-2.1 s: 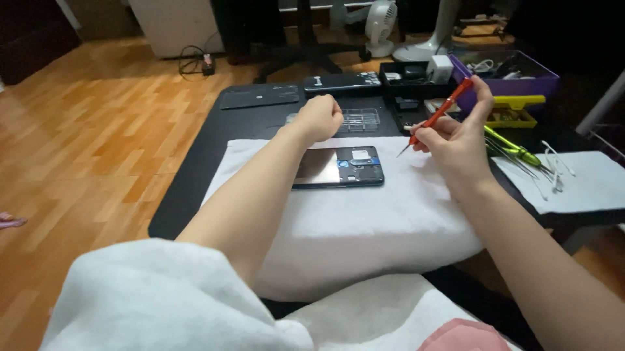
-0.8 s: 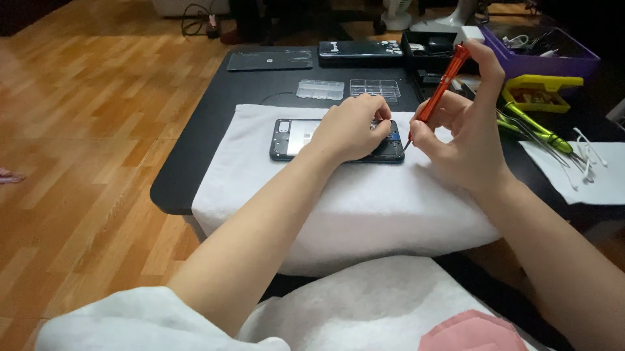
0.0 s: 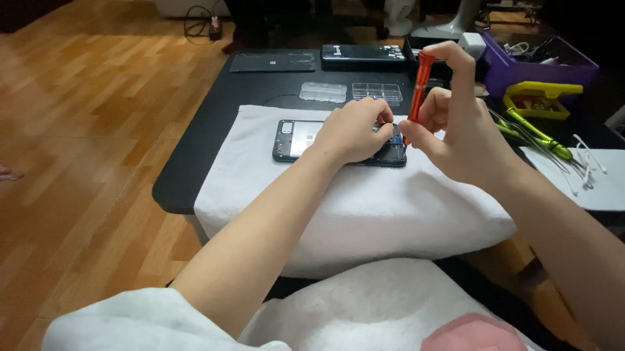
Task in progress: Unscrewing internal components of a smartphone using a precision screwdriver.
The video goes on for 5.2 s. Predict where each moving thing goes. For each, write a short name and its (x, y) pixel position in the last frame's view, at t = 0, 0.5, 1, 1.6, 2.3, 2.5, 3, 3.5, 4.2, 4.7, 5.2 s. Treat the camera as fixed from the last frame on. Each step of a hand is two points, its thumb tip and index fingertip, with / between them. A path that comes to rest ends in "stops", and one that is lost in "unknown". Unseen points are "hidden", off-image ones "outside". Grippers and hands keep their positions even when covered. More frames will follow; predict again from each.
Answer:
right hand: (406, 126)/(430, 48) (408, 123)/(447, 46) (412, 125)/(440, 47) (405, 120)/(442, 47) (411, 127)/(435, 47) (410, 127)/(433, 48) (411, 131)/(434, 49) (396, 121)/(440, 48) (393, 118)/(443, 44) (413, 118)/(435, 43) (391, 121)/(432, 43)

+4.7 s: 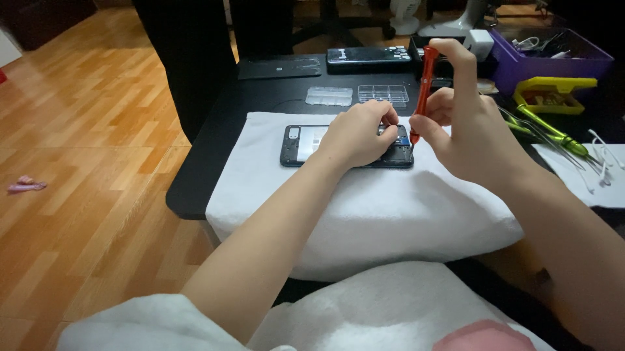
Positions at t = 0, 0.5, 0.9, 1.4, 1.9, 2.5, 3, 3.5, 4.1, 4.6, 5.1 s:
right hand: (417, 120)/(437, 45) (395, 123)/(434, 45) (415, 124)/(440, 48) (406, 124)/(447, 46) (421, 124)/(442, 47) (419, 123)/(447, 44) (420, 127)/(444, 47) (415, 126)/(442, 42) (415, 126)/(441, 43) (415, 123)/(445, 44) (410, 126)/(442, 44)

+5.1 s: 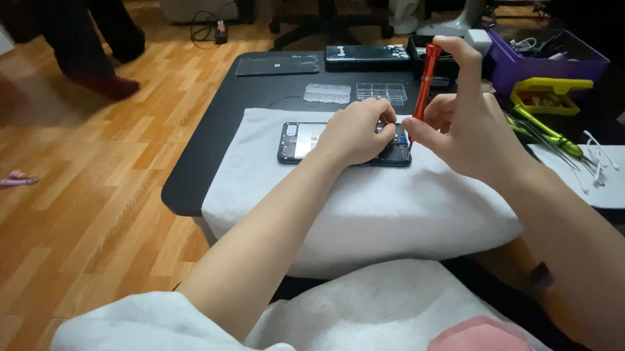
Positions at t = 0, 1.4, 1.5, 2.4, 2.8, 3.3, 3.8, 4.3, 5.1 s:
red precision screwdriver: (424, 92) (472, 106) (473, 106) (453, 104) (454, 104) (453, 104) (447, 101) (434, 97) (480, 105)
left hand: (388, 129)/(391, 125) (397, 156)/(403, 160) (397, 155)/(402, 160) (376, 130)/(379, 130) (375, 131)/(378, 130) (375, 130)/(379, 129) (374, 130)/(379, 129) (375, 131)/(378, 130) (402, 170)/(403, 158)
right hand: (410, 124)/(443, 41) (459, 120)/(514, 70) (459, 119)/(514, 70) (434, 131)/(492, 62) (435, 130)/(493, 64) (433, 132)/(491, 64) (426, 130)/(475, 60) (421, 128)/(452, 55) (470, 122)/(522, 64)

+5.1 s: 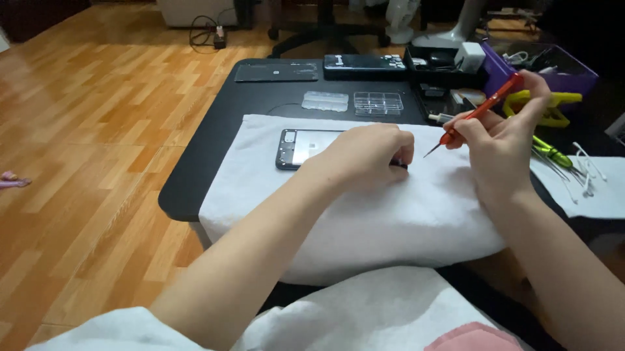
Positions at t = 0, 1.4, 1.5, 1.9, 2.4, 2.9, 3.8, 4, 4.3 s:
red precision screwdriver: (475, 113) (465, 118) (466, 117) (465, 121) stops
left hand: (400, 176)/(401, 164) (392, 165)/(396, 167) (397, 164)/(396, 167) (395, 169)/(392, 171) (388, 171)/(389, 174) (391, 168)/(387, 175) (398, 168)/(395, 165) (395, 173)/(398, 171) (393, 166)/(398, 163)
right hand: (465, 130)/(515, 75) (452, 131)/(503, 78) (453, 131)/(503, 80) (451, 133)/(503, 82) (451, 137)/(503, 85) (450, 135)/(503, 83) (450, 132)/(502, 77) stops

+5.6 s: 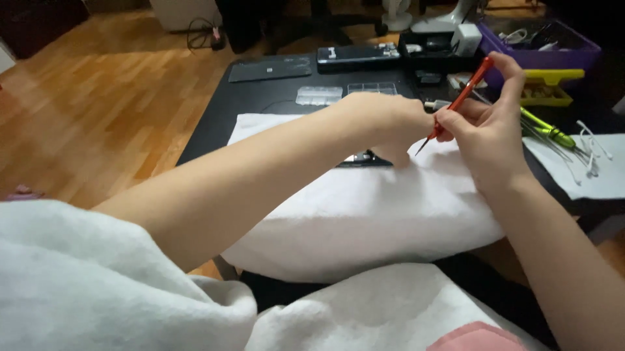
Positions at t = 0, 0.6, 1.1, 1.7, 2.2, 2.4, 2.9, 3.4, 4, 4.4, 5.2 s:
left hand: (394, 165)/(406, 145) (392, 153)/(401, 144) (394, 158)/(400, 150) (393, 157)/(399, 151) (394, 157)/(400, 149) (392, 158)/(397, 151) (394, 158)/(396, 152) (396, 161)/(396, 151) (396, 161)/(398, 151) (390, 155)/(394, 156) (348, 93)/(345, 100)
right hand: (446, 116)/(492, 56) (446, 113)/(496, 54) (444, 114)/(494, 56) (444, 114)/(491, 55) (443, 115)/(492, 56) (444, 114)/(491, 54) (442, 116)/(490, 57) (444, 116)/(493, 57) (443, 117)/(491, 59) (440, 116)/(487, 58) (431, 119)/(475, 64)

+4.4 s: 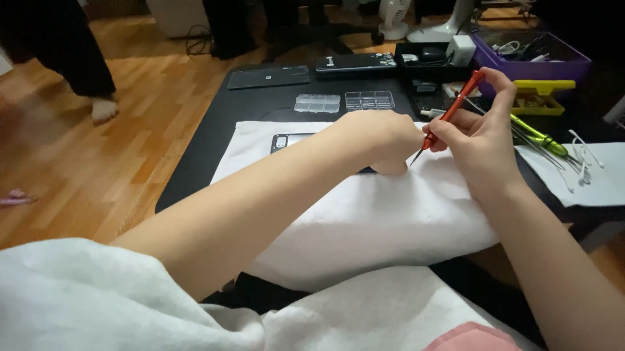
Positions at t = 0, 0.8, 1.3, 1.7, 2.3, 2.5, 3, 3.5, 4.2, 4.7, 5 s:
red precision screwdriver: (447, 116) (440, 115) (437, 125) (443, 123) (442, 123) (441, 123) (449, 115) (396, 79) (386, 86) stops
left hand: (387, 164)/(392, 164) (347, 102)/(344, 110) (342, 103)/(339, 101) (334, 98)/(335, 98) (343, 108)/(341, 102) (342, 107)/(342, 104) (346, 115)/(345, 114) (346, 124)/(346, 123) (348, 128)/(345, 132) stops
right hand: (437, 126)/(481, 70) (428, 128)/(470, 75) (424, 137)/(469, 85) (430, 135)/(476, 82) (429, 135)/(476, 80) (430, 135)/(475, 80) (434, 127)/(485, 75) (386, 91)/(415, 31) (372, 97)/(394, 32) (379, 95)/(400, 34) (371, 100)/(402, 34)

